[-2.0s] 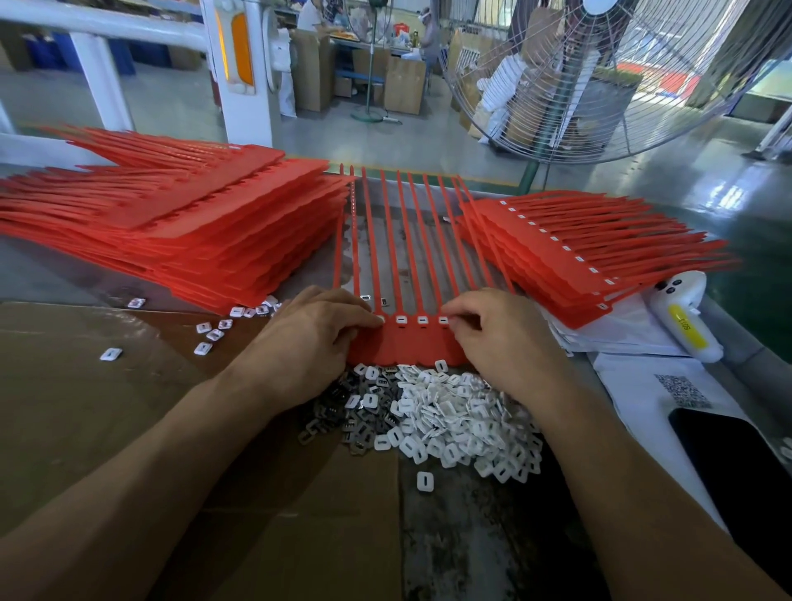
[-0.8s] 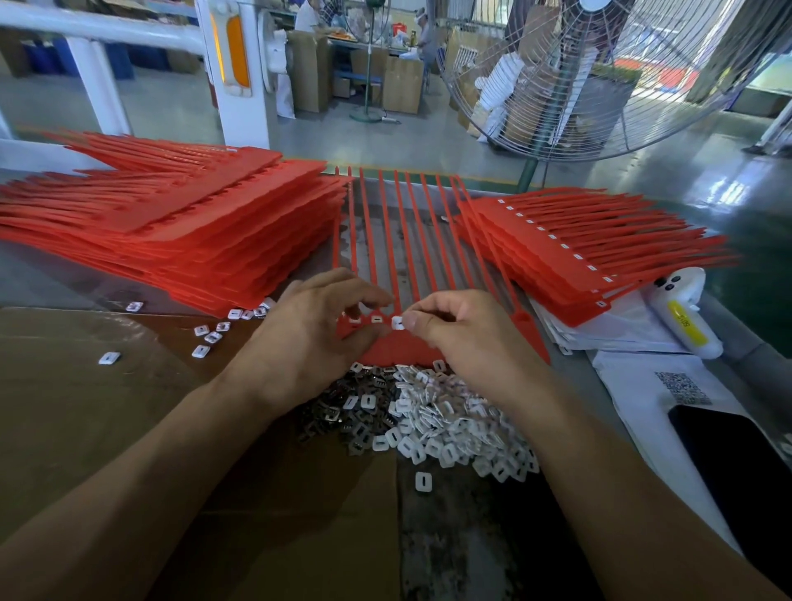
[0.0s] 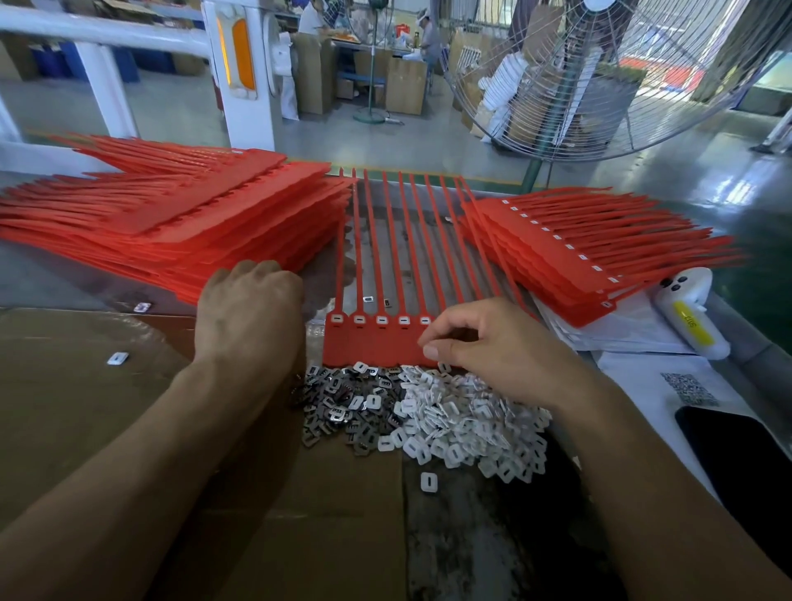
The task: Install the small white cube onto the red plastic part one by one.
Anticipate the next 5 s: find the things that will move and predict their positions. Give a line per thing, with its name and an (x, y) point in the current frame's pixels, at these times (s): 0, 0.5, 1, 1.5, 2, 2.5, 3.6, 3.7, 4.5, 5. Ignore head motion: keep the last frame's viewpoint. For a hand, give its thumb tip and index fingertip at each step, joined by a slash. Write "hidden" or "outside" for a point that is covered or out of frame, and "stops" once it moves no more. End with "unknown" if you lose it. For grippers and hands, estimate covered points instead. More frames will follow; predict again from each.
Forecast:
small white square insert: hidden (409, 370) (409, 346) (409, 323) (458, 302) (470, 318) hidden hidden (466, 319) (466, 319)
left hand: (288, 303)/(299, 304) (355, 310)/(357, 291) (383, 327)/(394, 314) (407, 329)/(402, 321) (375, 312)/(381, 304) (369, 328)/(359, 287) (370, 327)/(356, 294) stops
right hand: (422, 346)/(419, 347) (407, 369)/(401, 359) (409, 332)/(411, 343) (413, 307)/(404, 320) (463, 290)/(459, 300) (474, 303)/(469, 312) (453, 333)/(453, 333) (446, 349)/(441, 343) (481, 306)/(471, 302) (500, 299)/(493, 303)

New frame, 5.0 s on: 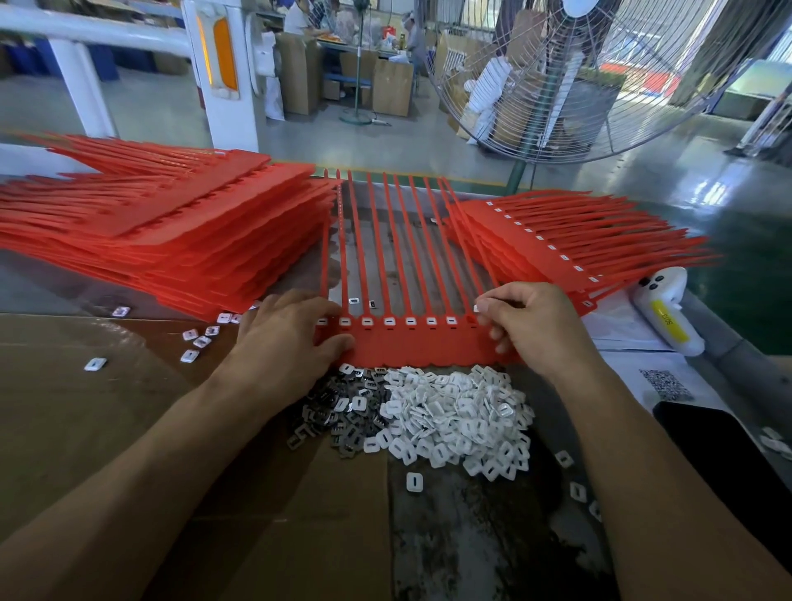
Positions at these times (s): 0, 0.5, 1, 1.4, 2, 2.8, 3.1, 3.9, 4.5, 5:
small white square insert: hidden hidden hidden hidden hidden (452, 374) (447, 334) (504, 313) (491, 318) (487, 318)
right hand: (483, 301)/(476, 305) (476, 305)/(473, 315) (469, 309)/(470, 313) (472, 312)/(468, 316) (488, 325)/(463, 317) (446, 377)/(452, 374) (448, 332)/(454, 340) (510, 306)/(508, 326) (498, 313)/(496, 326) (489, 314)/(489, 317)

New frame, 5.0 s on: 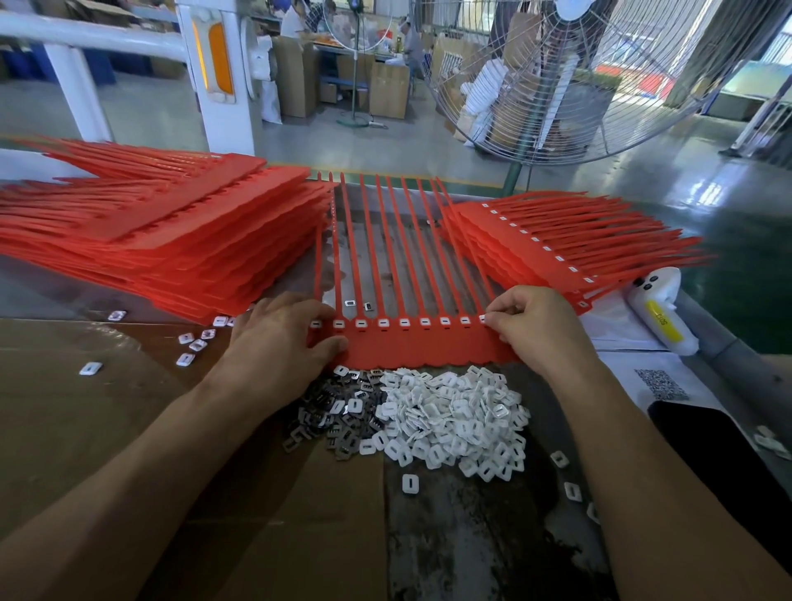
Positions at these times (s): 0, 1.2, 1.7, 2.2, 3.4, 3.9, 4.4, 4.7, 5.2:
small white square insert: hidden hidden (443, 377) (488, 307) (499, 317) (500, 317) (500, 317) (500, 317) (508, 296)
right hand: (486, 314)/(485, 317) (493, 321)/(471, 320) (437, 382)/(441, 374) (491, 304)/(483, 301) (500, 304)/(500, 317) (508, 307)/(506, 322) (508, 309)/(507, 322) (500, 309)/(500, 321) (498, 300)/(502, 303)

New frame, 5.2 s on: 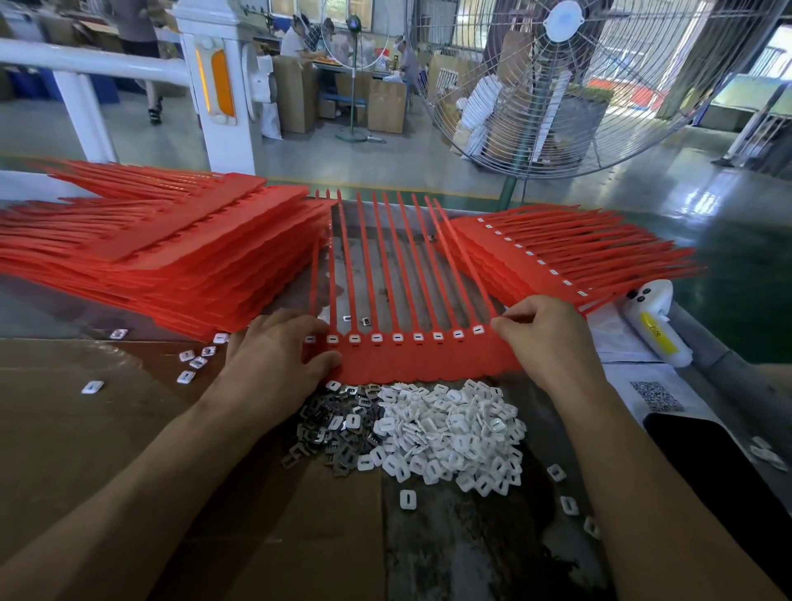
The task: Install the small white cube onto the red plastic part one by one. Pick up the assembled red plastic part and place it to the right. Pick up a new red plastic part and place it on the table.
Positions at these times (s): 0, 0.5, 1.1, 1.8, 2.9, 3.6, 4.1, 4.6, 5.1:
red plastic seal strip: (397, 331) (404, 317) (460, 265) (531, 250) stops
red plastic seal strip: hidden hidden hidden (215, 220) (215, 220) (211, 224) (349, 267) (479, 296) (492, 230)
small white square insert: (502, 312) (511, 289) (511, 289) hidden hidden hidden hidden hidden hidden
left hand: (342, 347)/(333, 318) (358, 356)/(339, 315) (356, 357)/(336, 308) (355, 351)/(341, 320) (244, 236)/(265, 256) (191, 242)/(221, 223) (381, 326)/(422, 332) (353, 281)/(395, 309) (331, 272)/(346, 274)
right hand: (493, 316)/(497, 318) (490, 295)/(486, 312) (539, 272)/(528, 272) (548, 285)/(530, 293) (429, 322)/(427, 342) (425, 324)/(421, 341) (444, 284)/(418, 305) (535, 279)/(523, 274) (538, 283)/(544, 276)

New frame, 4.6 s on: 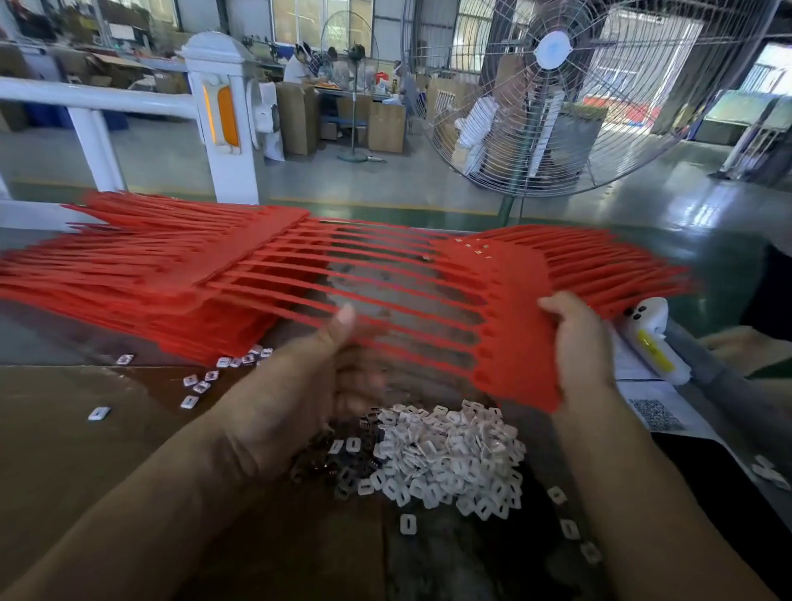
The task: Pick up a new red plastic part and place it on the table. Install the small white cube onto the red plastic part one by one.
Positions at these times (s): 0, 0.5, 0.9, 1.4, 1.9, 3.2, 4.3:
red plastic seal strip: (476, 316) (487, 252) (404, 316) (396, 333) (396, 354) (385, 355) (385, 355)
left hand: (352, 306)/(393, 331) (330, 297)/(346, 298) (330, 343)/(332, 320) (314, 348)/(309, 318) (309, 372)/(307, 347) (340, 353)/(341, 341) (330, 353)/(337, 352)
right hand: (530, 299)/(519, 294) (534, 303)/(539, 297) (466, 311)/(453, 322) (494, 322)/(490, 334) (499, 376)/(505, 371) (391, 378)/(392, 387) (356, 419)/(352, 424)

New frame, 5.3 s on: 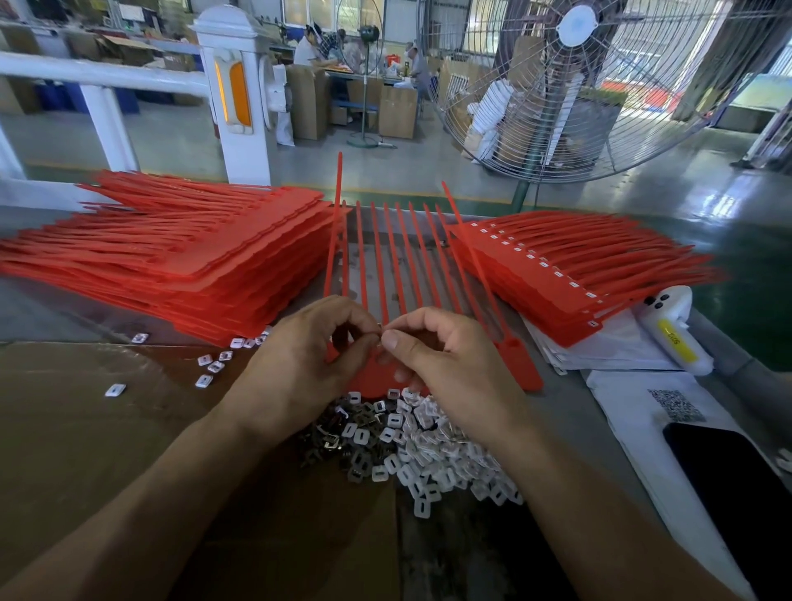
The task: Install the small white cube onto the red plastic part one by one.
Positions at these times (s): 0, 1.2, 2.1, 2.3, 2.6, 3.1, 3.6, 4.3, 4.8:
red plastic seal strip: (398, 312) (394, 339) (396, 340) (399, 338) (402, 334) (403, 323) (398, 314) stops
small metal clip: (380, 331) (328, 347) (328, 347) hidden hidden hidden hidden hidden hidden
small metal clip: hidden hidden hidden hidden (342, 404) (356, 368) (381, 335) (381, 332) (352, 337)
left hand: (378, 341)/(379, 342) (318, 342)/(327, 339) (314, 345)/(331, 338) (319, 347)/(337, 338) (320, 344)/(338, 336) (324, 340)/(339, 331) (384, 348)/(383, 339) (381, 344)/(381, 331) (351, 336)/(352, 329)
right hand: (389, 334)/(381, 336) (389, 357)/(383, 357) (393, 357)/(389, 358) (372, 385)/(371, 383) (345, 405)/(333, 386) (357, 371)/(357, 373) (392, 335)/(384, 327) (387, 328)/(381, 336) (395, 326)/(385, 334)

